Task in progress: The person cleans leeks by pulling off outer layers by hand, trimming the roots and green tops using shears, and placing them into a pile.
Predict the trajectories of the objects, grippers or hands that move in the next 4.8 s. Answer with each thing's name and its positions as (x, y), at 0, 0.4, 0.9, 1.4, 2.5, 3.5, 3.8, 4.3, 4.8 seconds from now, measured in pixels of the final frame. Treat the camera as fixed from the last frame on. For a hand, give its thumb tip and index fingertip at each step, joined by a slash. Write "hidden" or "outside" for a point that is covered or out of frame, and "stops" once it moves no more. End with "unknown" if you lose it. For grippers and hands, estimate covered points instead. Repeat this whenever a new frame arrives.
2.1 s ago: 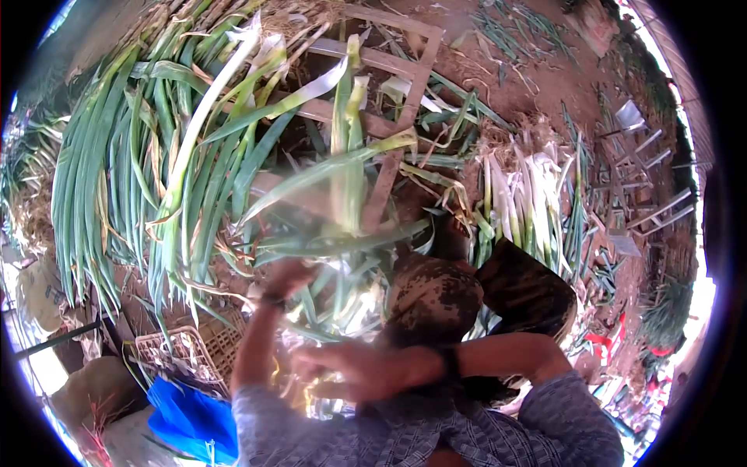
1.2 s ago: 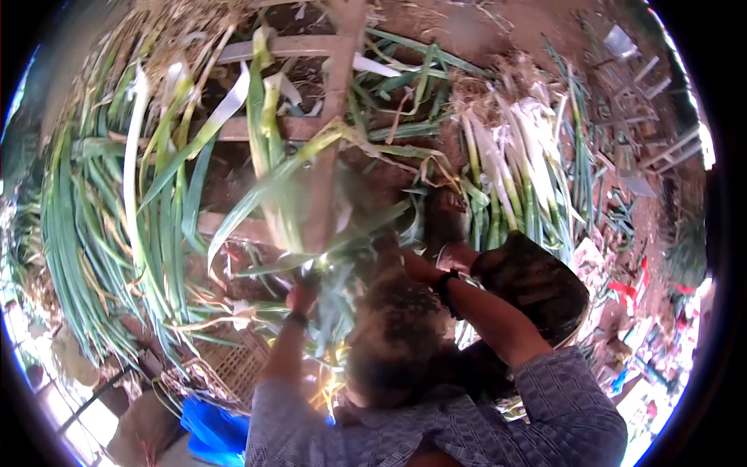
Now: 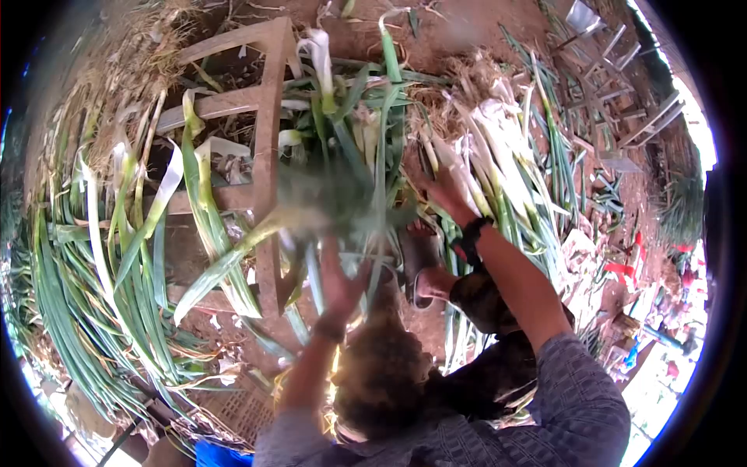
air gun with hose: hidden hidden hidden hidden hidden (158, 341) (183, 394) (163, 343) (191, 299)
bunch of loose leek leaves: (348, 163) (343, 145) (343, 114) (378, 90) stops
leek with bright white stem: (99, 251) (99, 251) (99, 251) (99, 251) (99, 251) (99, 251) (99, 251) (99, 251) (110, 300)
left hand: (359, 261)/(329, 234) (348, 241)/(307, 228) (325, 158)/(307, 150) (400, 124)/(376, 64) outside (319, 420)/(325, 398) (288, 360)/(289, 340) (309, 352)/(308, 336) (132, 336)/(122, 324)
right hand: (416, 179)/(429, 166) (395, 190)/(413, 172) (341, 161)/(349, 142) (477, 159)/(446, 72) (378, 462)/(363, 415) (193, 369)/(175, 345) (216, 423)/(195, 402) (185, 382)/(177, 348) (217, 332)/(219, 307)

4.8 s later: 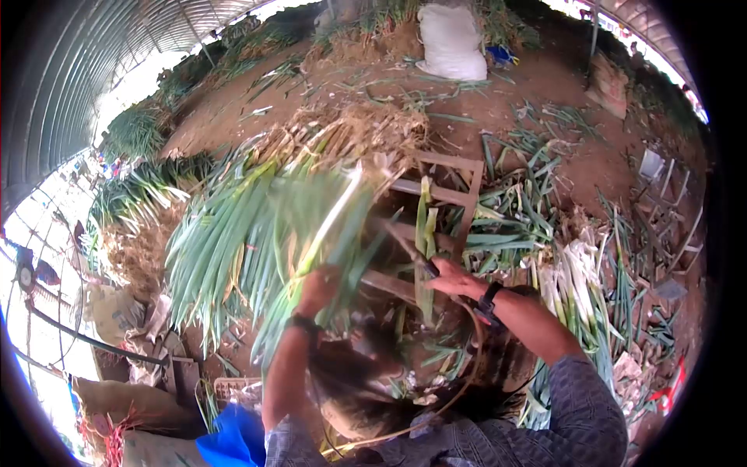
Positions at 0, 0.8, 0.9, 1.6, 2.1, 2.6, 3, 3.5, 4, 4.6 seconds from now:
air gun with hose: (423, 262) (432, 222) (444, 216) (435, 203) (399, 190) (407, 212) (380, 214) (394, 216) (405, 223) (409, 222)
leek with bright white stem: (313, 251) (361, 226) (392, 243) (422, 200) stops
long leek with green top: hidden hidden hidden hidden hidden hidden hidden (311, 179) (349, 202) (357, 199)
left hand: (332, 274)/(332, 263) (355, 256)/(354, 246) (381, 268)/(379, 256) (350, 217)/(350, 208) (330, 178)/(306, 165) (337, 198)/(323, 192) (327, 206)/(319, 207) (322, 180)/(312, 184) (354, 235)/(355, 231) (362, 217)/(355, 215)
right hand: (424, 285)/(433, 273) (427, 246)/(432, 231) (435, 238)/(442, 227) (430, 223)/(432, 220) (398, 207)/(395, 204) (411, 234)/(408, 231) (391, 233)/(392, 215) (395, 233)/(397, 220) (409, 244)/(407, 227) (419, 245)/(421, 229)

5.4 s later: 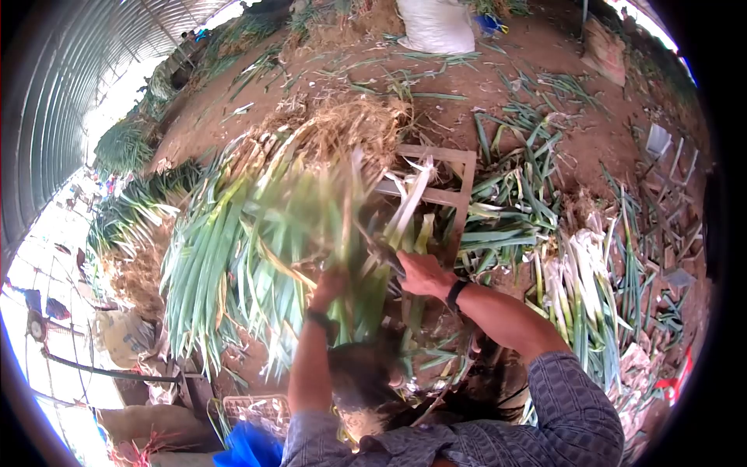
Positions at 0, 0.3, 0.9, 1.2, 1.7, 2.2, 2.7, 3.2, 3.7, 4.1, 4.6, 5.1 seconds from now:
air gun with hose: (388, 257) (386, 234) (387, 300) (387, 317) (387, 283) (380, 268) (380, 266) (399, 230) (408, 245) (482, 198) (407, 249) (432, 219)
long leek with green top: (345, 239) (346, 238) (341, 241) (338, 242) (342, 239) (343, 240) (338, 241) (351, 223) (354, 242) (399, 231) (398, 234) hidden
left hand: (346, 274)/(346, 273) (346, 276)/(347, 276) (335, 272)/(338, 262) (333, 269)/(336, 260) (339, 266)/(337, 260) (339, 267)/(340, 260) (330, 257)/(333, 258) (345, 231)/(346, 234) (349, 261)/(344, 259) (397, 240)/(394, 239) (342, 209)/(340, 205) (406, 224)/(401, 224)
right hand: (402, 278)/(403, 260) (393, 260)/(395, 246) (407, 318)/(406, 299) (410, 329)/(407, 310) (405, 304)/(405, 287) (398, 291)/(399, 276) (397, 289)/(402, 274) (410, 259)/(414, 246) (421, 269)/(424, 258) (463, 210)/(468, 203) (423, 273)/(424, 258) (427, 244)/(428, 228)

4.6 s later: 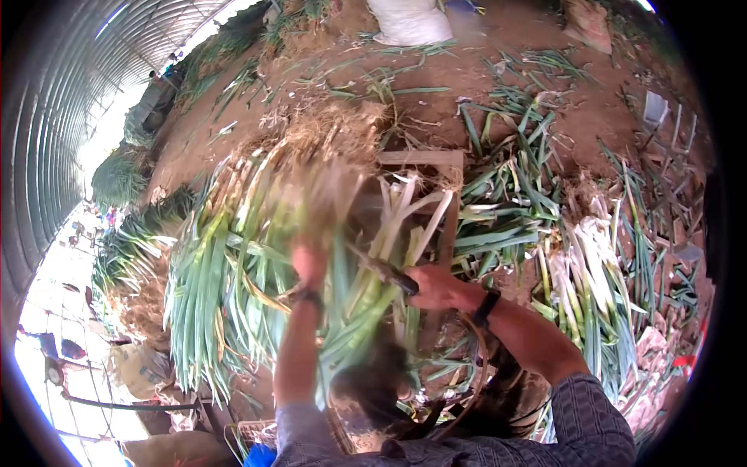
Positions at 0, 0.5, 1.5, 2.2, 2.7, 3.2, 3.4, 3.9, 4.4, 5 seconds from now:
air gun with hose: (391, 274) (412, 243) (390, 272) (363, 285) (368, 333) (366, 321) (366, 324) (356, 289) (360, 290) (365, 288)
long leek with green top: hidden hidden (301, 258) (308, 263) (318, 293) (304, 294) (312, 293) (301, 275) (302, 278) (303, 290)
left hand: (321, 236)/(318, 232) (390, 244)/(385, 243) (307, 271)/(299, 260) (312, 277)/(306, 273) (310, 304)/(316, 302) (302, 313)/(308, 310) (310, 309)/(307, 309) (314, 271)/(307, 267) (304, 292)/(315, 296) (306, 306)/(317, 309)
right hand: (410, 299)/(410, 282) (407, 273)/(409, 253) (404, 304)/(407, 287) (378, 307)/(377, 291) (396, 341)/(392, 326) (389, 343)/(387, 327) (387, 342)/(388, 324) (374, 310)/(375, 295) (382, 307)/(381, 294) (384, 308)/(385, 291)

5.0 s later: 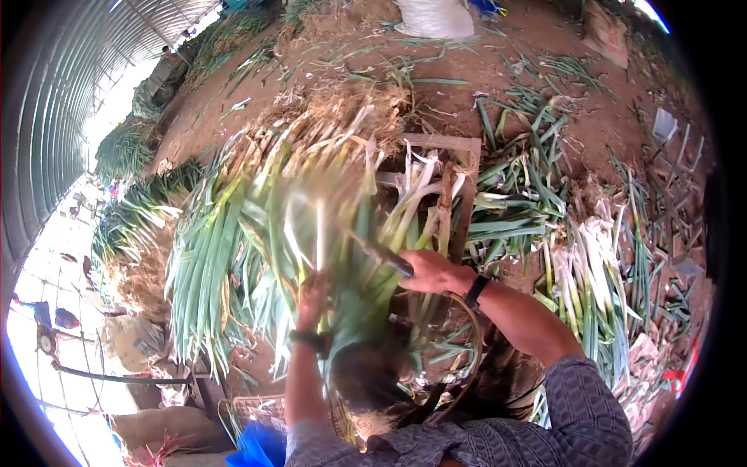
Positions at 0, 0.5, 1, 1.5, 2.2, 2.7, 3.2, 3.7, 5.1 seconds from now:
air gun with hose: (386, 257) (427, 230) (392, 229) (402, 233) (395, 260) (396, 255) (398, 250) (394, 249) (423, 228)
long leek with green top: (321, 257) (415, 269) (399, 289) (399, 289) (399, 289) (399, 289) (399, 289) (399, 289) hidden
long leek with green top: hidden hidden (317, 200) (340, 220) (345, 246) (343, 249) (345, 220) (327, 232) (385, 248)
left hand: (324, 273)/(332, 278) (430, 272)/(434, 259) (326, 209)/(318, 201) (349, 238)/(341, 236) (335, 284)/(340, 273) (337, 283)/(331, 276) (351, 225)/(352, 229) (325, 235)/(334, 246) (391, 263)/(388, 264)
right hand: (404, 277)/(405, 261) (428, 260)/(427, 238) (403, 253)/(405, 236) (417, 263)/(417, 244) (414, 278)/(414, 265) (416, 276)/(415, 262) (416, 271)/(416, 255) (408, 275)/(406, 259) (421, 258)/(421, 248)

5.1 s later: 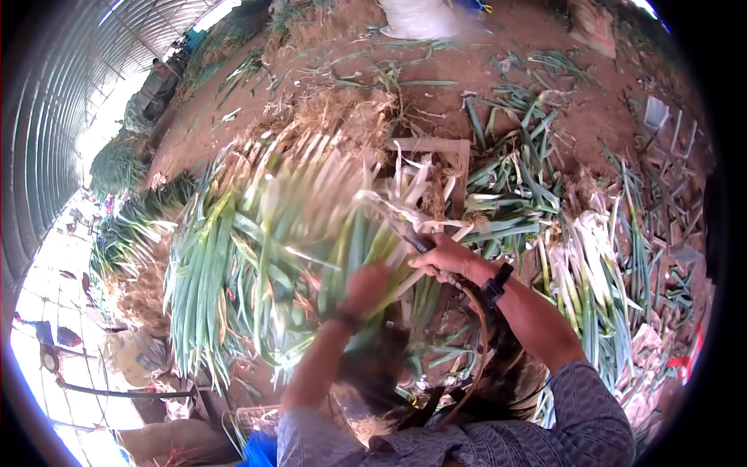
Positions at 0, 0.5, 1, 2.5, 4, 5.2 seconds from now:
air gun with hose: (412, 236) (406, 236) (372, 222) (366, 255) (368, 276) (395, 229)
long leek with green top: hidden hidden (281, 204) (306, 223) (311, 242) (314, 240)
left hand: (383, 271)/(380, 272) (329, 236)/(328, 228) (292, 208)/(285, 198) (317, 243)/(306, 242) (314, 263)/(303, 260) (321, 276)/(323, 277)
right hand: (411, 266)/(411, 256) (407, 252)/(410, 247) (373, 233)/(369, 233) (384, 273)/(381, 259) (387, 303)/(382, 281) (402, 253)/(402, 235)

